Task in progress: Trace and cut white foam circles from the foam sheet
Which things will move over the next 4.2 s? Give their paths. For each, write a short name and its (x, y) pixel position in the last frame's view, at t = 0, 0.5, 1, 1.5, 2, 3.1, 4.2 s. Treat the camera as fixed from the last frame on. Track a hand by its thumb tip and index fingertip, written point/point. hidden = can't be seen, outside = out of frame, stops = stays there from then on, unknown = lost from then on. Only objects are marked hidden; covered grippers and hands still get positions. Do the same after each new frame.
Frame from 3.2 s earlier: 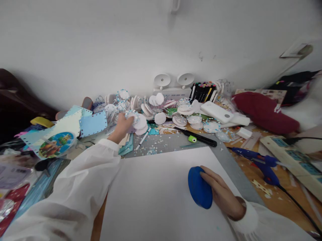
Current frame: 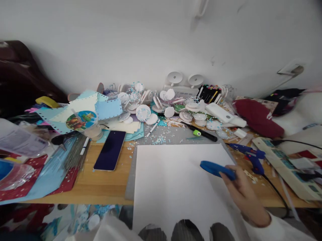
blue round disc template: (218, 170) (178, 168) (166, 169) (166, 169) (166, 169) (156, 162) (155, 160)
white marker pen: (152, 129) (152, 129) (148, 132) (171, 164) (227, 136) (169, 155) (173, 149)
white marker cap: (148, 135) (148, 135) (146, 135) (159, 167) (122, 177) hidden hidden
right hand: (220, 177)/(220, 169) (194, 185)/(184, 164) (153, 128)/(152, 129) (178, 163)/(174, 163) (221, 141)/(221, 140) (162, 154)/(155, 150) (164, 146)/(159, 142)

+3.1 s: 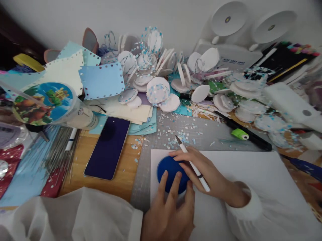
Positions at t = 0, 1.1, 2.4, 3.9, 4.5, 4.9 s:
blue round disc template: (173, 175) (170, 170) (170, 170) (179, 186) (175, 168) (171, 174)
white marker pen: (193, 165) (201, 158) (203, 147) (201, 226) (283, 192) (167, 157)
left hand: (195, 219)/(193, 188) (193, 207)/(187, 183) (194, 205)/(184, 182) (203, 178)/(179, 172) (195, 192)/(180, 183) (189, 198)/(181, 192)
right hand: (183, 164)/(175, 160) (190, 156)/(182, 148) (182, 143)/(197, 151) (188, 217)/(188, 226) (253, 183)/(253, 189) (148, 155)/(163, 169)

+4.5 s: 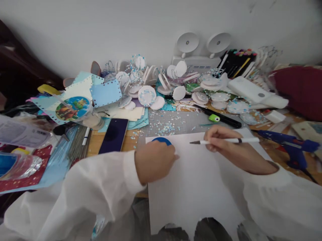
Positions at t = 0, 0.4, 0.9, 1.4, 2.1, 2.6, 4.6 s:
blue round disc template: (162, 145) (161, 152) (160, 151) (160, 150) (170, 137) (182, 143) (183, 144)
white marker pen: (225, 141) (153, 136) (141, 134) (176, 126) (188, 136) (195, 140) (213, 124)
white marker cap: hidden hidden hidden hidden hidden (182, 186) (189, 166)
left hand: (176, 157)/(168, 156) (175, 165)/(170, 165) (174, 167)/(171, 165) (170, 167)/(169, 165) (171, 193)/(173, 191) (184, 180)/(176, 183) (190, 165)/(191, 152)
right hand: (205, 138)/(209, 144) (139, 133)/(151, 143) (133, 138)/(144, 141) (163, 126)/(166, 127) (177, 151)/(173, 133) (188, 154)/(183, 138) (209, 121)/(201, 119)

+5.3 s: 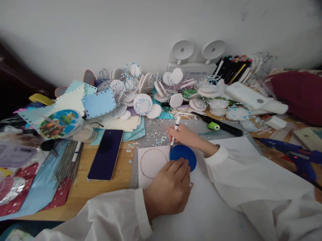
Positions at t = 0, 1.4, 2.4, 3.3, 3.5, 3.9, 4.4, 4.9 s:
blue round disc template: (183, 159) (185, 156) (181, 155) (182, 158) (182, 158) (171, 160) (182, 117) (182, 117)
white marker pen: (175, 133) (220, 200) (310, 171) (185, 129) (200, 136) (191, 157) (212, 135) (228, 189)
white marker cap: (191, 185) hidden hidden hidden hidden (169, 206) (148, 201) (179, 198)
left hand: (193, 186)/(192, 170) (199, 163)/(183, 165) (204, 183)/(193, 177) (201, 189)/(197, 169) (201, 185)/(194, 168) (176, 207)/(183, 196) (158, 206)/(159, 221) (193, 206)/(184, 208)
right hand: (166, 128)/(171, 142) (201, 183)/(203, 192) (278, 144)/(249, 165) (170, 126)/(176, 137) (189, 135)/(183, 133) (185, 176)/(178, 152) (210, 128)/(193, 131) (236, 159)/(218, 205)

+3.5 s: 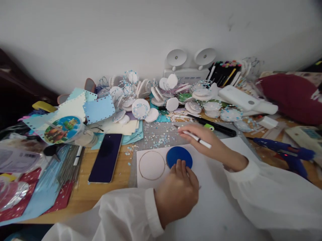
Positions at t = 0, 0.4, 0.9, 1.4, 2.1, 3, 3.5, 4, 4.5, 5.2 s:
blue round disc template: (179, 159) (168, 162) (178, 119) stops
white marker pen: (194, 137) (187, 158) (204, 136) (216, 184) (231, 199) (164, 119) stops
white marker cap: hidden (167, 205) (147, 201) (176, 197) (192, 208) (153, 123) stops
black utility knife: (215, 127) (215, 127) (215, 127) (215, 127) (215, 127) (218, 120) (210, 164) (193, 155) (190, 117) (180, 136)
left hand: (197, 184)/(189, 168) (171, 203)/(177, 193) (155, 204)/(155, 219) (186, 201)/(178, 205) (204, 218)/(195, 223) (190, 219)/(195, 189) outside/(220, 218) (213, 227)/(216, 213) (211, 226)/(214, 213) (209, 220)/(214, 207)
right hand: (183, 136)/(178, 135) (181, 176)/(174, 153) (201, 129)/(186, 133) (221, 156)/(206, 198) (225, 181)/(205, 218) (222, 127)/(226, 120) (212, 176)/(207, 168) (197, 161)/(190, 147) (187, 132)/(178, 127) (171, 136)/(164, 133)

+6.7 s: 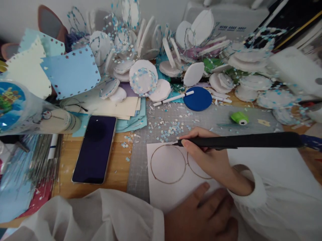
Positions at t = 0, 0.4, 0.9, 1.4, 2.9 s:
black utility knife: (239, 141) (240, 137) (261, 174) (247, 171) (264, 181)
right hand: (183, 139)/(183, 144) (185, 138)/(189, 145) (204, 157)/(205, 147) (197, 155)/(193, 150) (206, 158)/(197, 155)

